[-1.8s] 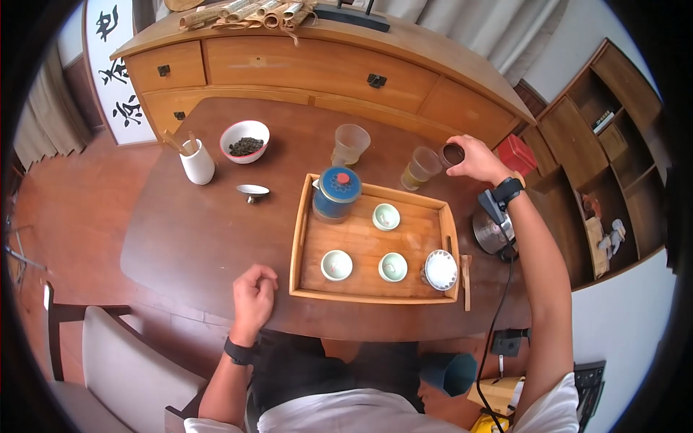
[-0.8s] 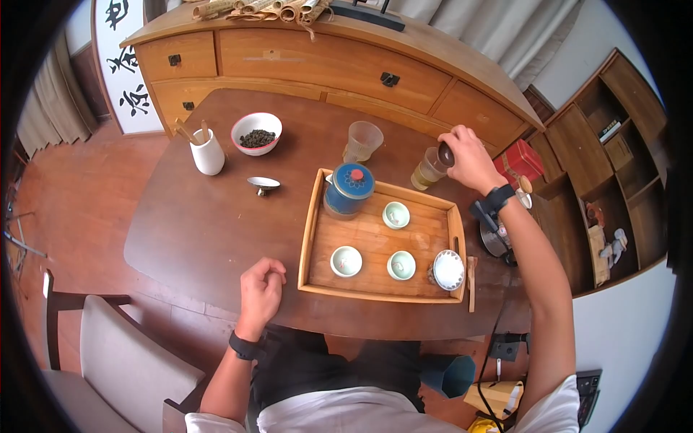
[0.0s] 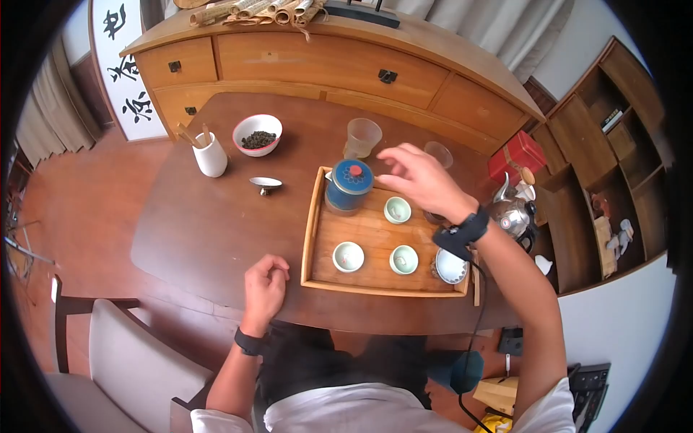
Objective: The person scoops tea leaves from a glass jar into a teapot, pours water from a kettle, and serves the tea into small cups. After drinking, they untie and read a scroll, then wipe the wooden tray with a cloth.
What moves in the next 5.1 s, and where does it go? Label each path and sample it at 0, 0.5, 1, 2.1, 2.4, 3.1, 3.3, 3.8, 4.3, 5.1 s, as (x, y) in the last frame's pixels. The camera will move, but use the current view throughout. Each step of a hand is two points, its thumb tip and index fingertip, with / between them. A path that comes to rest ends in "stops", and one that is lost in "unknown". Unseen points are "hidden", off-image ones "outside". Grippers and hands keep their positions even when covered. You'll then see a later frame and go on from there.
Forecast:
blue teapot lid with red knob: (353, 174) (386, 190) (402, 260) stops
steel gooseneck kettle: (510, 219) (510, 219) (510, 219) (517, 218) (482, 212) (449, 203) (453, 198) (461, 189) (464, 186) (454, 181)
right hand: (385, 180)/(384, 160) (392, 191)/(393, 184) (410, 264)/(410, 256) (543, 223)/(546, 213) (522, 202)/(522, 185) (469, 191)/(471, 166) (472, 185)/(473, 160) (481, 172)/(481, 150) (478, 165)/(480, 145) (467, 158)/(470, 141)

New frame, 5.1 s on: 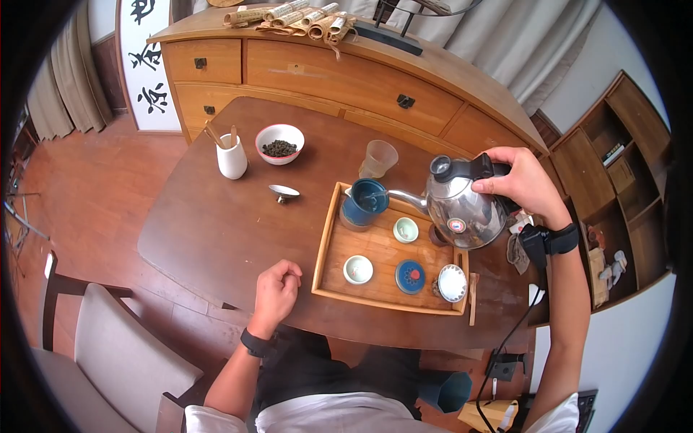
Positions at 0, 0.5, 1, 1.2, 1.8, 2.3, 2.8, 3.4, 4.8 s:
blue teapot lid with red knob: (410, 275) (410, 275) (410, 275) (410, 275) (410, 275) (410, 275) (408, 260) (367, 193) (373, 194)
steel gooseneck kettle: (466, 207) (455, 218) (462, 226) (488, 236) (498, 238) stops
gray-brown cloth: (516, 252) (516, 252) (516, 252) (516, 252) (516, 252) (516, 252) (516, 252) (516, 252) (500, 311)
right hand: (478, 188)/(481, 172) (478, 205)/(479, 187) (498, 220)/(500, 206) (521, 234)/(522, 229) (515, 243)/(520, 238) (489, 263)/(491, 247) (419, 268)/(416, 262) (377, 198)/(368, 185) (512, 313)/(512, 304)

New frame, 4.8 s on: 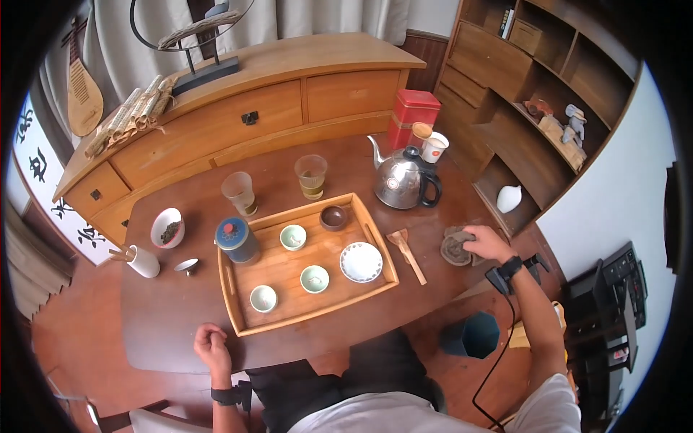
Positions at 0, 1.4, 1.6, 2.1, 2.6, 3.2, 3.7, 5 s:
gray-brown cloth: (458, 247) (340, 326) (344, 332) (346, 347) (299, 328) (275, 332) (320, 356) (448, 197)
left hand: (214, 333)/(219, 331) (314, 353)/(304, 328) (327, 357)/(318, 336) (317, 361)/(299, 329) (274, 345)/(265, 320) (265, 345)/(254, 320) (306, 365)/(294, 338) (211, 342)/(219, 344)
right hand: (467, 244)/(464, 234) (318, 318)/(284, 288) (310, 345)/(289, 293) (316, 390)/(274, 331) (310, 386)/(269, 330) (353, 336)/(306, 273) (334, 347)/(289, 294) (449, 227)/(452, 209)

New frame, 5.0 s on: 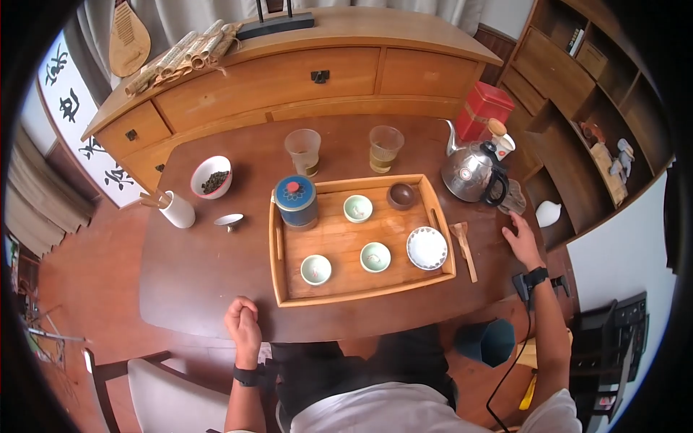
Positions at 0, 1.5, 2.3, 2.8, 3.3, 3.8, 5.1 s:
pale green teacup: (375, 257) (365, 262) (360, 259) stops
right hand: (505, 231)/(511, 213) (371, 277)/(350, 251) (346, 271)/(322, 238) (365, 276)/(342, 245) (423, 274)/(405, 228) (387, 253)/(376, 199) (285, 215)/(275, 187)

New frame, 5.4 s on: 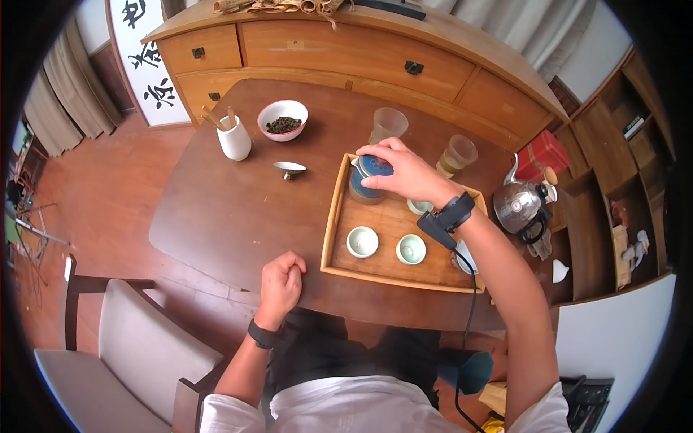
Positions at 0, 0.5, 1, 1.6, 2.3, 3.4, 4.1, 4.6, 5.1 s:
left hand: (292, 267)/(300, 268) (291, 266)/(300, 268) (291, 266)/(300, 268) (291, 266)/(300, 269) (295, 266)/(303, 268) (295, 268)/(303, 269) (294, 266)/(302, 269) (281, 191)/(295, 199) outside
right hand: (367, 183)/(361, 155) (363, 180)/(360, 154) (363, 183)/(358, 155) (369, 194)/(359, 155) (368, 193)/(363, 155) (367, 191)/(363, 156) (376, 190)/(381, 133) (527, 263)/(534, 274) (495, 324)/(499, 315)

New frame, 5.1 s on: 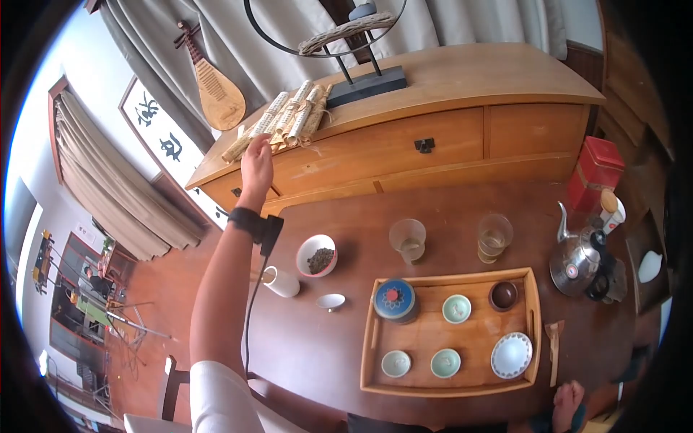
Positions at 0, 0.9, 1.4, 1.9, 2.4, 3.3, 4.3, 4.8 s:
tied paper scroll: (271, 117) (271, 117) (269, 115) (247, 104) (289, 143) (249, 154) (285, 165) (439, 391)
left hand: (265, 143)/(266, 138) (279, 135)/(277, 129) (282, 133)/(278, 133) (203, 143)/(209, 137) (221, 160)/(227, 161) (193, 187)/(200, 187) (203, 252)/(217, 246) outside/(419, 427)
right hand: (562, 396)/(567, 385) (560, 386)/(563, 398) (560, 381)/(563, 395) (560, 380)/(561, 391) (559, 380)/(559, 392) (559, 380)/(560, 391) (543, 414)/(550, 420) outside/(411, 426)

